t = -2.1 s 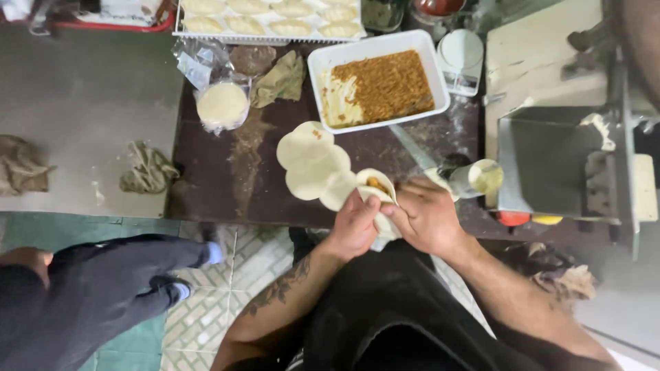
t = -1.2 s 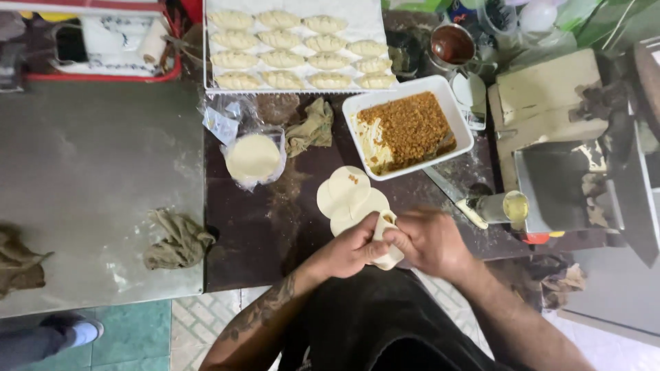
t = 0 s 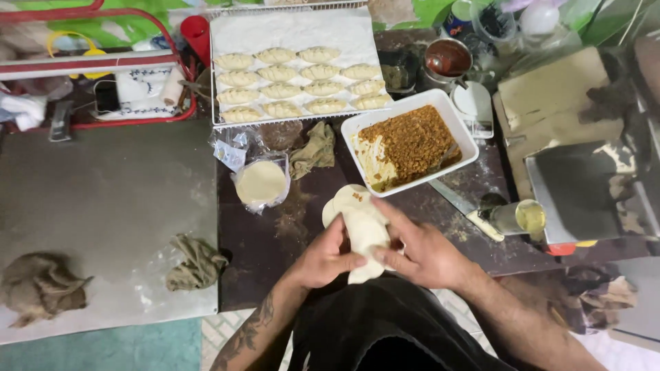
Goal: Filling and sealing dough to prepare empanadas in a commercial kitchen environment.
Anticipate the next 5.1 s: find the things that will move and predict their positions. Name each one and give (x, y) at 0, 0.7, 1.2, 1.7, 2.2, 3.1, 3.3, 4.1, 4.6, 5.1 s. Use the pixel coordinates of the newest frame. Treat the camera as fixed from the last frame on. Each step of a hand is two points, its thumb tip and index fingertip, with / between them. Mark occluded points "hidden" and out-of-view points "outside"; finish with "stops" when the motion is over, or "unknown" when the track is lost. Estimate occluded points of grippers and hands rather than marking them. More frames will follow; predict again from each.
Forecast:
filled dough empanada: (365, 242) (404, 229) (415, 204) (416, 194) (421, 195) (439, 226) (441, 226) (444, 229) (442, 233) (447, 225)
left hand: (367, 261)/(367, 211) (423, 251)/(397, 213) (437, 230)/(407, 195) (436, 218)/(404, 188) (437, 212)/(418, 185) (447, 226)/(440, 214) (441, 228)/(438, 223) (443, 239)/(437, 216) (432, 226)/(436, 226) (439, 225)/(439, 215)
right hand: (383, 251)/(375, 201) (425, 249)/(406, 221) (441, 235)/(430, 187) (449, 232)/(455, 223) (453, 203)/(446, 204) (447, 223)/(446, 217) (449, 227)/(447, 214) (450, 231)/(448, 217) (450, 227)/(453, 219) (453, 223)/(450, 209)

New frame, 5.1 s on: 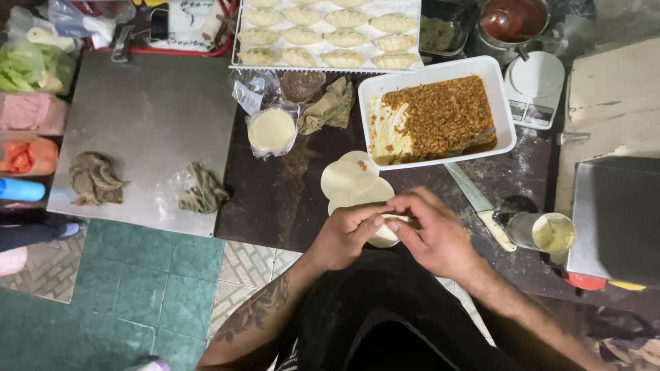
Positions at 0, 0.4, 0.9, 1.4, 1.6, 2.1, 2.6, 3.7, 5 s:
filled dough empanada: (390, 222) (382, 221) (382, 224) (376, 185) (372, 170) (382, 49) hidden hidden hidden
left hand: (381, 220)/(392, 208) (386, 225)/(392, 201) (376, 212)/(394, 206) (354, 187)/(370, 172) (350, 168)/(369, 152) (364, 54)/(366, 44) unknown
right hand: (391, 222)/(395, 206) (383, 224)/(385, 211) (381, 219)/(390, 211) (401, 200)/(403, 176) (395, 178)/(399, 164) (400, 42)/(398, 37) unknown

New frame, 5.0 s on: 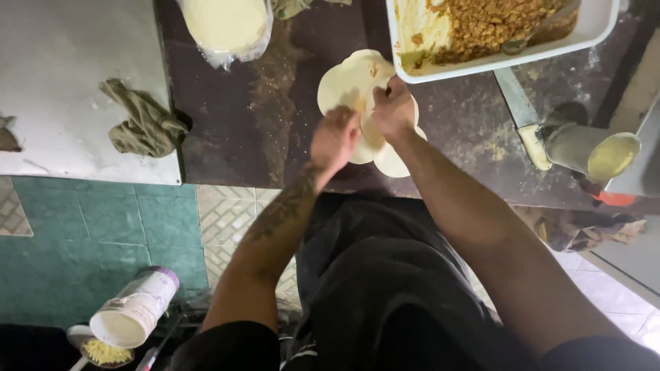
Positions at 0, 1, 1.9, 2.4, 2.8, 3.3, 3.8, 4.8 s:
empanada dough wrapper with filling: (369, 82) (468, 120) (439, 138) (447, 97) (386, 23) (374, 33) (368, 45) (366, 58)
metal spoon: (536, 31) (536, 31) (536, 31) (501, 56) (504, 53) hidden hidden (432, 68)
left hand: (352, 127)/(354, 109) (350, 120)/(350, 120) (381, 120)/(425, 114) (355, 81)/(412, 48) (329, 43)/(359, 17) (340, 35)/(381, 23) (346, 41)/(382, 38) (334, 50)/(372, 44)
right hand: (376, 87)/(383, 92) (493, 116)/(487, 104) (466, 133)/(451, 110) (528, 35)/(512, 25) (526, 62)/(525, 55) outside (432, 23)/(423, 25) (446, 71)/(434, 71)

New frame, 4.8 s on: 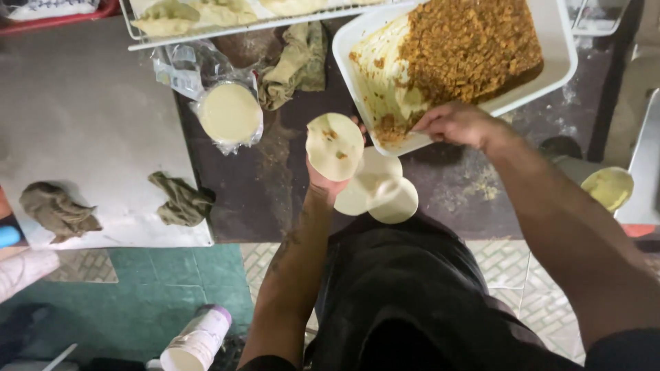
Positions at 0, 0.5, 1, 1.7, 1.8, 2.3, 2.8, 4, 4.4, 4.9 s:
empanada dough wrapper with filling: (335, 146) (382, 130) (352, 155) (343, 148) (364, 138) (385, 139) (365, 139) (337, 157) (324, 167) (333, 163)
metal spoon: (410, 132) (399, 134) (421, 126) (407, 147) (416, 138) (406, 148) (384, 147) (408, 136) (412, 99) (401, 120)
left hand: (314, 130)/(349, 119) (353, 109)/(382, 93) (330, 137)/(357, 129) (315, 135)/(348, 114) (336, 129)/(371, 108) (350, 110)/(387, 88) (338, 125)/(374, 110) (310, 143)/(340, 128) (293, 152)/(330, 141) (300, 148)/(337, 127)
right hand: (425, 133)/(415, 132) (416, 165)/(405, 147) (436, 138)/(439, 136) (435, 156)/(423, 150) (433, 155)/(422, 144) (426, 175)/(413, 155) (412, 173)/(397, 154) (433, 145)/(424, 141) (414, 109)/(411, 104) (431, 130)/(419, 122)

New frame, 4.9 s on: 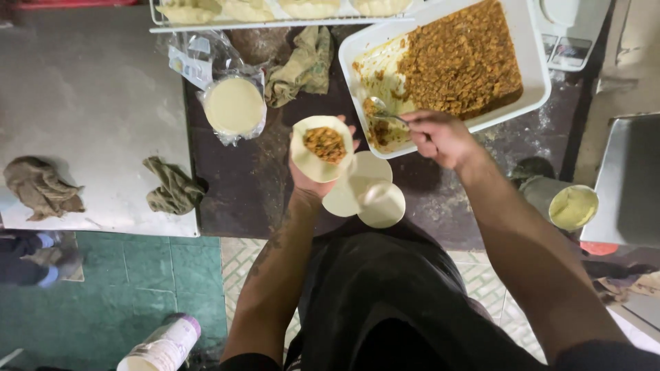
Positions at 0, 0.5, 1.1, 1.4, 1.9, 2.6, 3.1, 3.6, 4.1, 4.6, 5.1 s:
empanada dough wrapper with filling: (322, 147) (347, 147) (280, 212) (274, 239) outside outside (93, 363) (114, 349) (144, 338) (180, 345) outside
metal spoon: (388, 113) (436, 120) (456, 93) (413, 172) stops
left hand: (293, 130)/(329, 114) (316, 127)/(363, 114) (229, 199)/(288, 173) (209, 247)/(281, 198) outside outside outside/(120, 346) outside/(155, 320) (129, 353)/(182, 302) (182, 349)/(210, 312) (217, 358)/(227, 321)
right hand: (413, 126)/(403, 118) (450, 154)/(448, 137) (471, 95)/(480, 92) (313, 299)/(326, 291) outside/(196, 370) outside outside outside/(158, 368) outside/(166, 359) (152, 367)/(192, 352) outside

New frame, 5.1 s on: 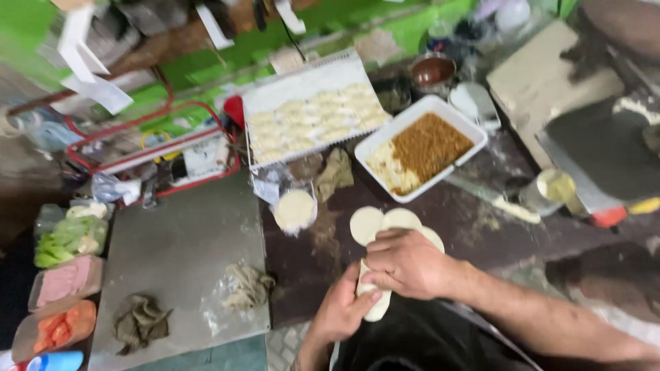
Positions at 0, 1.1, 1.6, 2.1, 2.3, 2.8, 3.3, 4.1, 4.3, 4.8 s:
empanada dough wrapper with filling: (373, 290) (359, 271) (344, 257) (340, 254) (335, 256) (328, 251) (338, 262) (364, 280) (368, 276) (361, 289)
left hand: (379, 287)/(377, 266) (370, 297)/(363, 247) (361, 279)/(348, 240) (363, 278)/(344, 244) (361, 277)/(342, 246) (353, 274)/(334, 246) (355, 279)/(346, 246) (363, 270)/(371, 272) (372, 280)/(372, 251) (358, 274)/(364, 284)
right hand: (367, 285)/(382, 270) (372, 264)/(353, 231) (371, 269)/(351, 247) (375, 273)/(358, 231) (371, 279)/(352, 242) (366, 287)/(354, 243) (371, 270)/(375, 258) (373, 275)/(374, 268) (376, 279)/(371, 265) (363, 281)/(366, 274)

